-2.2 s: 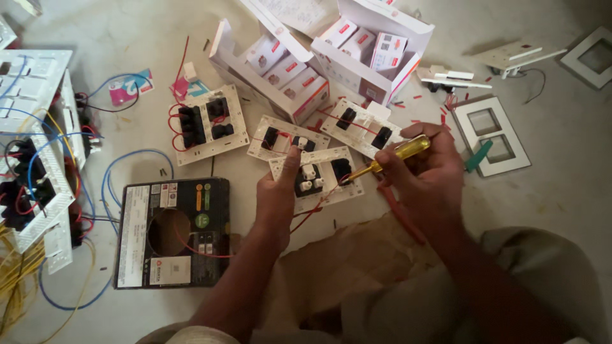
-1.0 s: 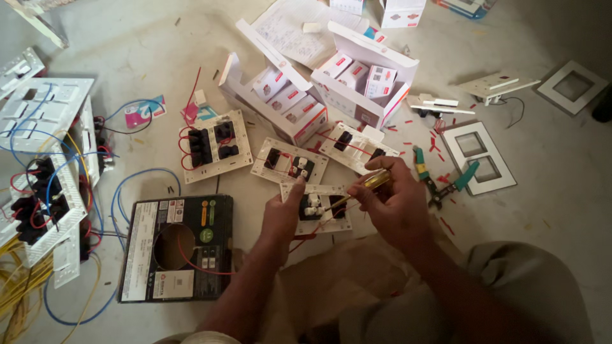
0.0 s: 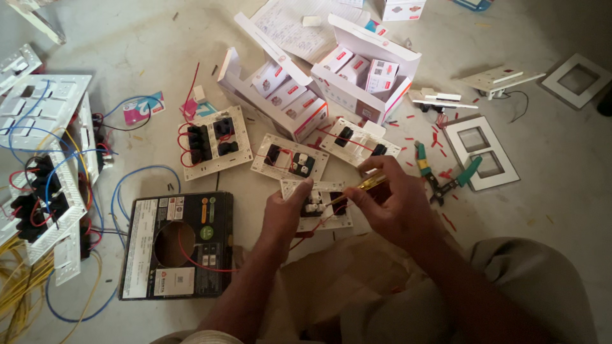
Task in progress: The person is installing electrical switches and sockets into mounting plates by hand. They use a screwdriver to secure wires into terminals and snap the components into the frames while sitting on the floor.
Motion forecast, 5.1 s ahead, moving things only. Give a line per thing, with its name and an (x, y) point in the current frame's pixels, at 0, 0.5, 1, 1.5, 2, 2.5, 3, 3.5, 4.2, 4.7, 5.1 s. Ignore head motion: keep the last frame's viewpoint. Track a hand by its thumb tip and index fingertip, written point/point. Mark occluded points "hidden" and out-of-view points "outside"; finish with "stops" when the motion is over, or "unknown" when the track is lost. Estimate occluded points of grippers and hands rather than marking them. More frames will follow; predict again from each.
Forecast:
right hand: (349, 191)/(362, 170) (350, 189)/(364, 177) (348, 199)/(356, 186) (347, 197)/(352, 188) (353, 192)/(358, 189) (354, 187)/(361, 185) (355, 187)/(361, 185) (350, 193)/(355, 189) (354, 189)/(362, 185) (350, 185)/(358, 180) (349, 189)/(357, 185)

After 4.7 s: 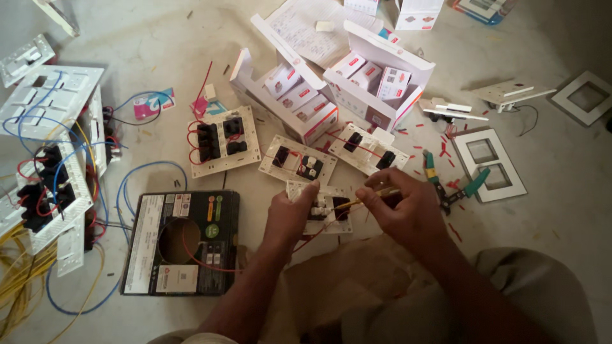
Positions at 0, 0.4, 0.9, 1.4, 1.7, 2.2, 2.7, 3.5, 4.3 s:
yellow-handled screwdriver: (366, 198) (365, 200) (366, 199) (366, 196) (378, 189) (408, 168) (373, 195) (374, 195) (382, 199)
white switch and socket plate: (320, 208) (320, 208) (320, 208) (318, 206) (316, 192) (337, 199) (331, 206) (328, 210) (332, 205)
long red wire: (303, 245) (303, 245) (303, 245) (299, 245) (298, 243) (306, 247) (223, 273) (236, 272) (241, 270)
left hand: (315, 184)/(315, 200) (316, 184)/(317, 201) (315, 185)/(317, 200) (296, 168)/(309, 193) (300, 177)/(311, 183) (326, 187)/(327, 196) (335, 197)/(322, 200) (335, 203)/(317, 203) (335, 203)/(317, 198)
right hand: (361, 191)/(369, 187) (359, 195)/(368, 192) (361, 194)/(368, 193) (363, 192)/(370, 185) (371, 180)/(379, 174) (405, 164)/(436, 133) (366, 200)/(382, 161) (369, 183)/(377, 183) (380, 186)/(389, 187)

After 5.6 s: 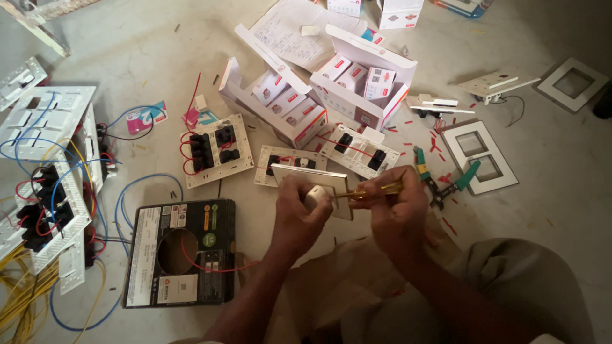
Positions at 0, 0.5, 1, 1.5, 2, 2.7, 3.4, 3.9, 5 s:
yellow-handled screwdriver: (371, 192) (366, 188) (356, 192) (354, 196) (355, 211) (360, 203) (352, 212) (348, 216) (348, 216)
white switch and socket plate: (318, 186) (303, 176) (307, 177) (311, 181) (327, 190) (321, 191) (320, 194) (315, 194) (327, 194)
white plug: (317, 197) (309, 196) (316, 202) (312, 201) (321, 212) (319, 207) (321, 213) (318, 217) (315, 212)
long red wire: (241, 268) (245, 256) (250, 253) (249, 252) (250, 252) (247, 261) (250, 260) (246, 264) (250, 258)
left hand: (328, 198)/(309, 191) (323, 197)/(303, 190) (323, 210)/(310, 198) (315, 211)/(308, 197) (316, 225)/(320, 209) (321, 224)/(312, 194) (320, 226)/(315, 202) (319, 229)/(314, 205) (335, 226)/(312, 166)
right hand: (372, 182)/(380, 182) (372, 185)/(382, 183) (351, 187)/(355, 182) (352, 200)/(354, 190) (353, 212)/(360, 210) (355, 203)/(370, 212) (343, 213)/(361, 223) (343, 215)/(360, 227) (340, 217)/(344, 216)

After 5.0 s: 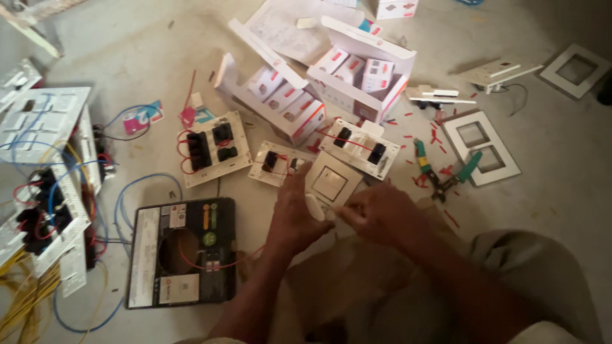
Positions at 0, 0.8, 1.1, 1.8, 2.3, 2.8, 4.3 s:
yellow-handled screwdriver: (348, 211) (357, 199) (355, 193) (353, 196) (353, 197) (349, 197) (346, 201)
white switch and socket plate: (327, 189) (336, 178) (333, 176) (331, 170) (332, 174) (326, 173) (328, 184)
white plug: (315, 207) (326, 201) (324, 200) (319, 198) (320, 204) (316, 203) (327, 217)
long red wire: (251, 255) (260, 250) (257, 249) (253, 254) (245, 254) (241, 255) (239, 271)
left hand: (335, 221)/(311, 162) (339, 202)/(321, 174) (337, 208)/(324, 184) (335, 207)/(319, 178) (331, 214)/(321, 195) (328, 214)/(312, 197) (339, 224)/(328, 211)
right hand: (340, 212)/(345, 211) (337, 199)/(356, 201) (343, 191)/(352, 189) (343, 188)/(362, 199) (345, 194)/(362, 203) (342, 194)/(369, 207) (333, 206)/(333, 204)

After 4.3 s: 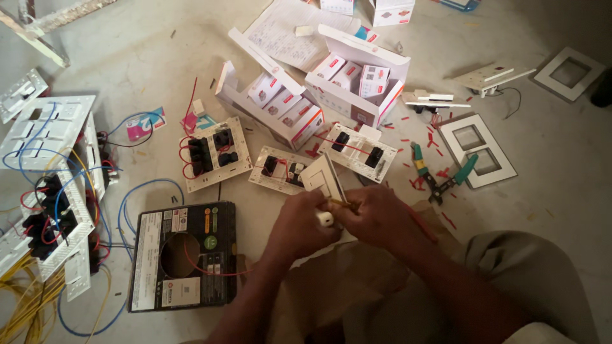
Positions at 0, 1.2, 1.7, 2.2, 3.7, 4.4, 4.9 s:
yellow-handled screwdriver: (344, 204) (361, 180) (360, 179) (390, 162) (364, 177) (344, 173) (352, 194)
white switch and socket plate: (326, 186) (338, 193) (322, 186) (306, 177) (297, 173) (296, 170) (306, 167)
white plug: (324, 219) (248, 194) stops
long red wire: (239, 273) (290, 240) (309, 237) (304, 223) (302, 217) (303, 213) (311, 208)
left hand: (338, 227)/(326, 213) (324, 207)/(304, 178) (301, 174)/(313, 180) (268, 176)/(284, 176) (253, 167)/(281, 168) (250, 170)/(282, 168) (258, 169)/(292, 169)
right hand: (331, 208)/(331, 206) (344, 190)/(353, 205) (350, 176)/(339, 193) (367, 160)/(365, 167) (355, 181)/(356, 176) (342, 186)/(351, 179) (324, 207)/(323, 201)

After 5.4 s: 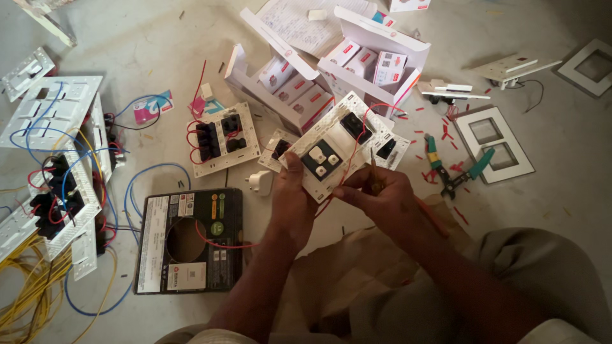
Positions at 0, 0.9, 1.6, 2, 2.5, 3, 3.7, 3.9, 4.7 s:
yellow-handled screwdriver: (376, 182) (369, 177) (366, 179) (366, 182) stops
white switch and socket plate: (333, 147) (326, 147) (314, 148) (314, 146) (315, 145) stops
long red wire: (331, 197) (333, 191) (312, 197) (313, 195) (315, 191) (248, 250) stops
left hand: (287, 153)/(319, 151) (290, 155)/(320, 152) (291, 155)/(307, 157) (297, 156)/(308, 158) (300, 157)/(309, 157) (303, 159)/(308, 156) stops
right hand: (339, 192)/(344, 192) (352, 178)/(358, 177) (360, 184)/(360, 172) (360, 187)/(361, 175) (357, 188)/(358, 173) (359, 179)/(359, 192) (355, 184)/(356, 176) (353, 189)/(356, 175) (359, 184)/(358, 179)

